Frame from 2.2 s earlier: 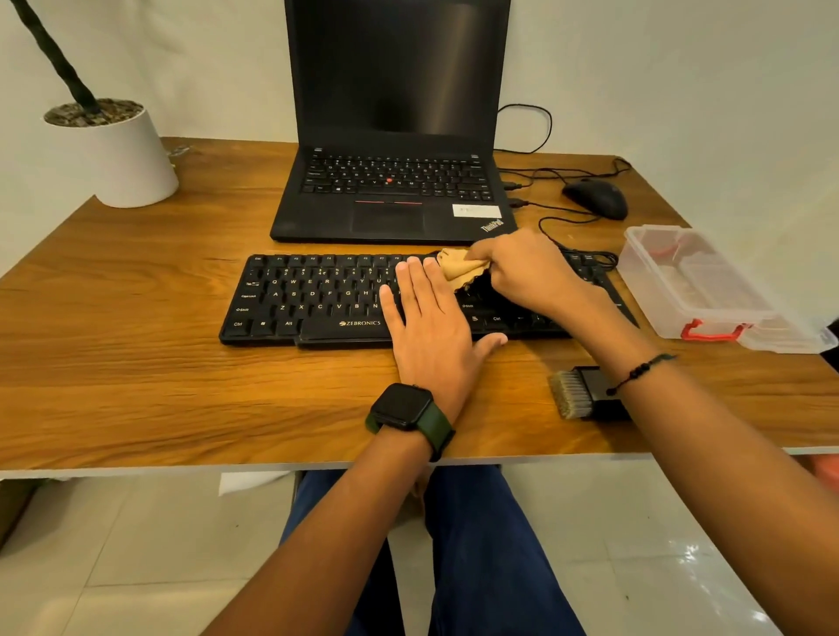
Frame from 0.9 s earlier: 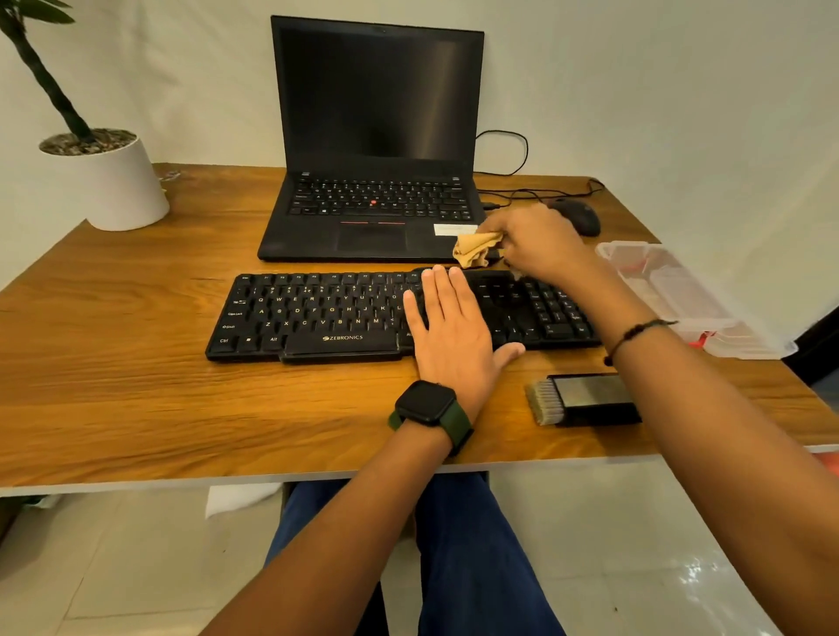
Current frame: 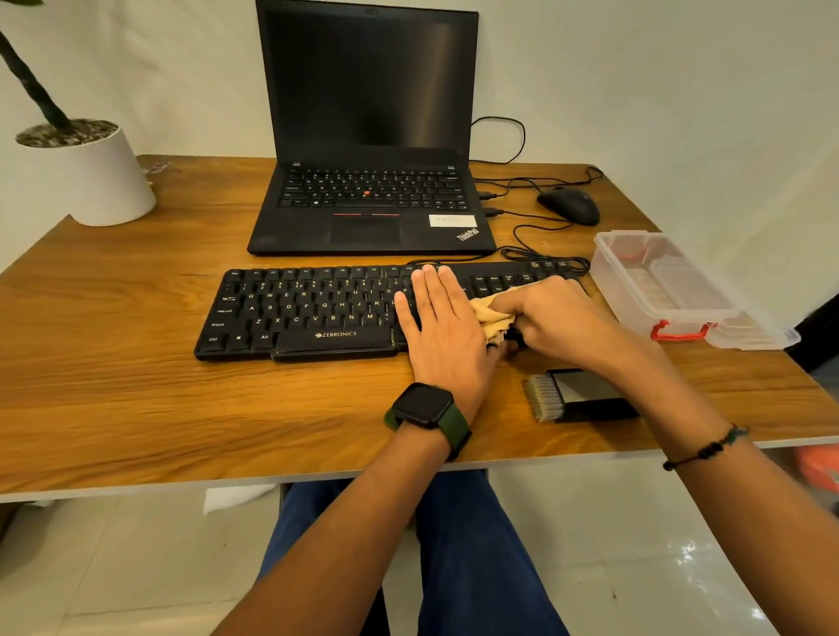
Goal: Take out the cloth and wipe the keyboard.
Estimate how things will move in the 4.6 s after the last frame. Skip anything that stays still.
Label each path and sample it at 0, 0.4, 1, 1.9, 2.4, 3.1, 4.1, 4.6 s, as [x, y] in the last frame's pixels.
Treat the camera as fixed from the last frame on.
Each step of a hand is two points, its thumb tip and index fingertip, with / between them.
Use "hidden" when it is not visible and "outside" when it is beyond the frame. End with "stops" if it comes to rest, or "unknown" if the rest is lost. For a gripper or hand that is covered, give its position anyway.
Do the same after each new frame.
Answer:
yellow cloth: [492, 319] [499, 331] [536, 239] [536, 312] [559, 308] [529, 263] [589, 300] [536, 266]
left hand: [505, 333]/[438, 259] [485, 321]/[435, 258] [531, 325]/[465, 249] [549, 331]/[488, 251] [550, 331]/[495, 250] [557, 327]/[497, 251] [546, 328]/[487, 255] [326, 310]/[224, 270]
right hand: [514, 310]/[490, 318] [518, 315]/[489, 324] [565, 228]/[531, 227] [559, 305]/[529, 312] [586, 294]/[551, 301] [561, 259]/[533, 250] [618, 291]/[586, 285] [554, 278]/[560, 270]

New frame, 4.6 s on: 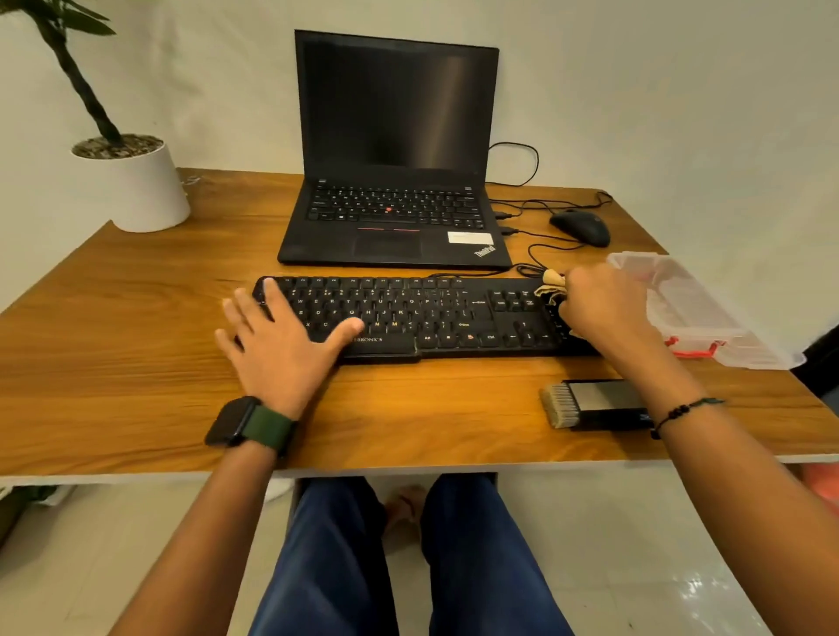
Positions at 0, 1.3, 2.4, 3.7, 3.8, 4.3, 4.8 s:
yellow cloth: [552, 282] [384, 326] [266, 280] [479, 283] [503, 285] [554, 283] [524, 255]
left hand: [356, 316]/[262, 276] [237, 294]/[254, 300] [287, 312]/[239, 286] [311, 318]/[242, 290] [311, 316]/[242, 289] [311, 317]/[244, 289] [320, 307]/[274, 273]
right hand: [569, 294]/[574, 287] [292, 288]/[293, 288] [279, 264]/[258, 260] [487, 280]/[468, 256] [512, 280]/[491, 254] [569, 278]/[566, 266] [537, 234]/[519, 225]

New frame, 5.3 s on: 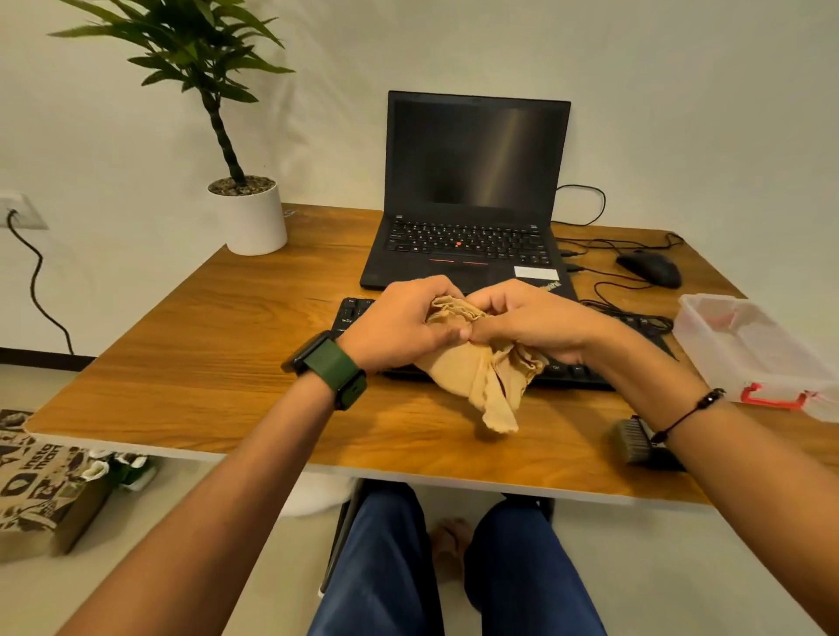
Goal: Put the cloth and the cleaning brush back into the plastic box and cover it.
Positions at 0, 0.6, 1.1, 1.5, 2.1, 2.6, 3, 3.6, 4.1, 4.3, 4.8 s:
yellow cloth: [480, 365] [438, 357] [439, 426] [435, 428] [435, 428] [435, 428] [435, 428] [435, 428] [436, 421] [494, 386] [745, 318]
black external keyboard: [505, 344] [505, 344] [505, 344] [505, 344] [503, 343] [480, 324] [479, 323] [514, 336] stops
left hand: [467, 325]/[467, 305] [420, 330]/[420, 321] [385, 459]/[404, 448] [420, 410]/[414, 381] [382, 374]/[371, 304] [367, 351]/[355, 294] [366, 349]/[355, 293] [390, 384]/[355, 394] [408, 394]/[392, 385] [454, 346]/[447, 331] [693, 263]/[724, 272]
right hand: [461, 338]/[452, 339] [471, 362]/[452, 361] [476, 449]/[456, 427] [502, 386]/[487, 345] [608, 383]/[629, 323] [583, 362]/[609, 308] [582, 361]/[607, 307] [477, 394]/[488, 348] [449, 415]/[472, 401] [506, 383]/[520, 350] [766, 329]/[757, 313]

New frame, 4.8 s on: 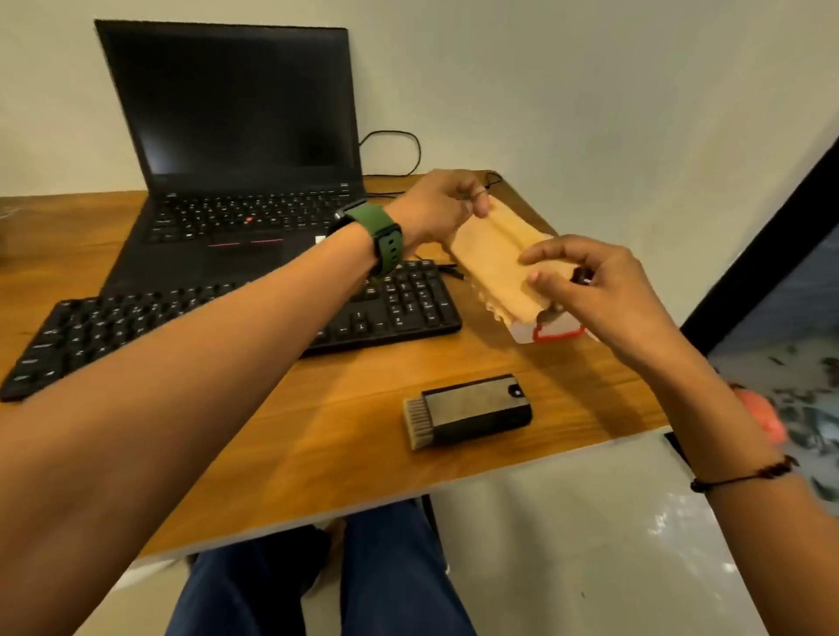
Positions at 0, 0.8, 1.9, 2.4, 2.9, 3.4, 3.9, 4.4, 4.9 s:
yellow cloth: [506, 262] [524, 282] [530, 279] stops
black cleaning brush: [468, 410] [468, 410] [463, 409] [477, 370] [478, 374] [479, 373] [493, 344] [538, 261] [530, 286]
left hand: [464, 206]/[487, 213] [520, 261]/[523, 262] [462, 420]/[464, 368] [466, 330]/[460, 333] [466, 332]/[457, 329] [465, 324]/[459, 320] [474, 284]/[468, 304] [513, 242]/[523, 224] [513, 258]/[531, 240]
right hand: [526, 270]/[516, 255] [524, 291]/[532, 281] [457, 432]/[442, 368] [469, 336]/[453, 353] [471, 340]/[449, 366] [471, 325]/[457, 345] [467, 310]/[492, 282] [508, 251]/[545, 242] [518, 257]/[529, 254]

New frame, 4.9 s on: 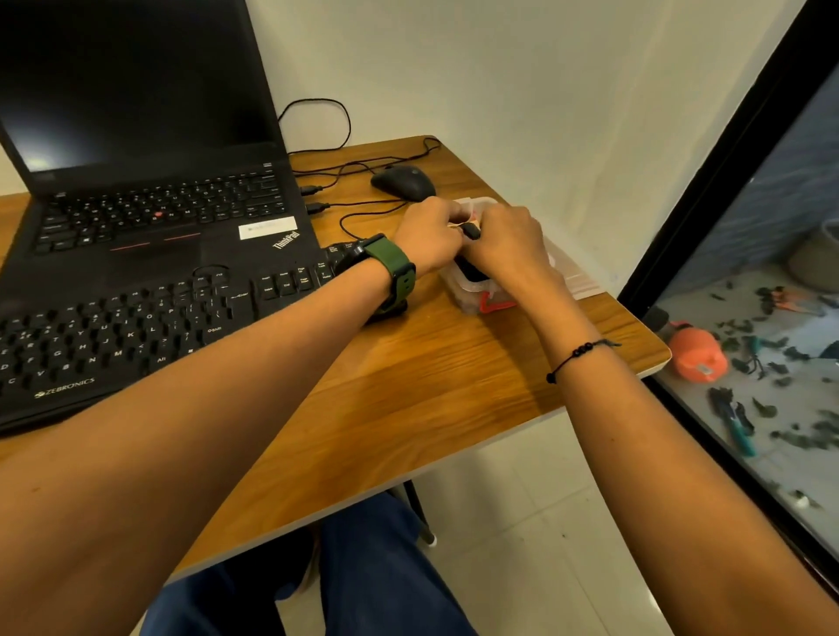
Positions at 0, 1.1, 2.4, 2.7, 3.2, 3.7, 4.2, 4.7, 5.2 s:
clear plastic lid: [572, 273] [548, 218] [490, 230] [480, 235] [496, 240] [484, 238] stops
left hand: [453, 227]/[470, 205] [480, 225]/[484, 212] [441, 244]/[436, 237] [435, 237]/[424, 231] [468, 230]/[485, 220] [513, 316]/[514, 264] [505, 284]/[502, 277] [499, 236]/[489, 226] [445, 192]/[428, 209]
right hand: [458, 225]/[470, 221] [577, 195]/[574, 163] [453, 285]/[437, 248] [541, 227]/[524, 239] [538, 232]/[533, 253] [550, 282]/[563, 257] [530, 272]/[526, 257] [523, 207]/[523, 204] [464, 181]/[478, 197]

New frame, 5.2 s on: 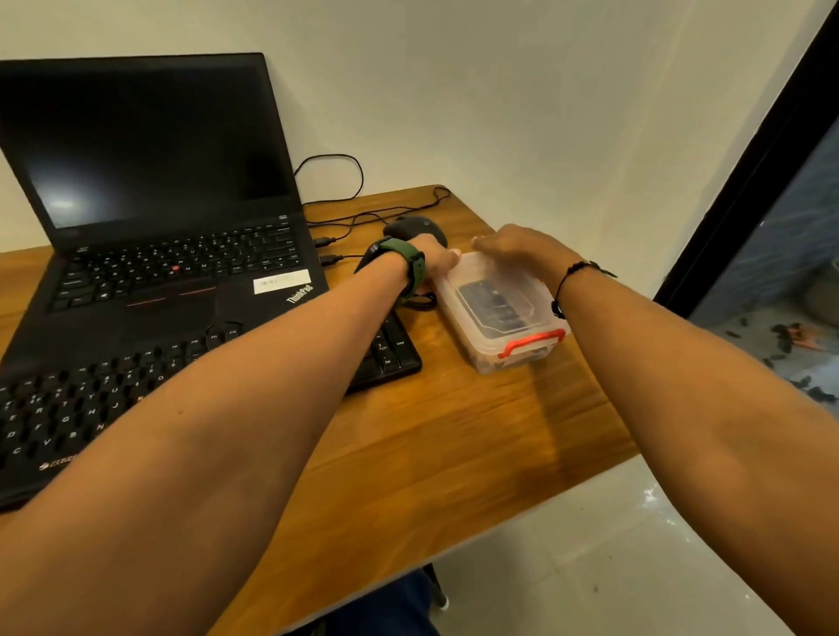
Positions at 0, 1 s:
left hand: [457, 248]/[441, 262] [440, 232]/[429, 246]

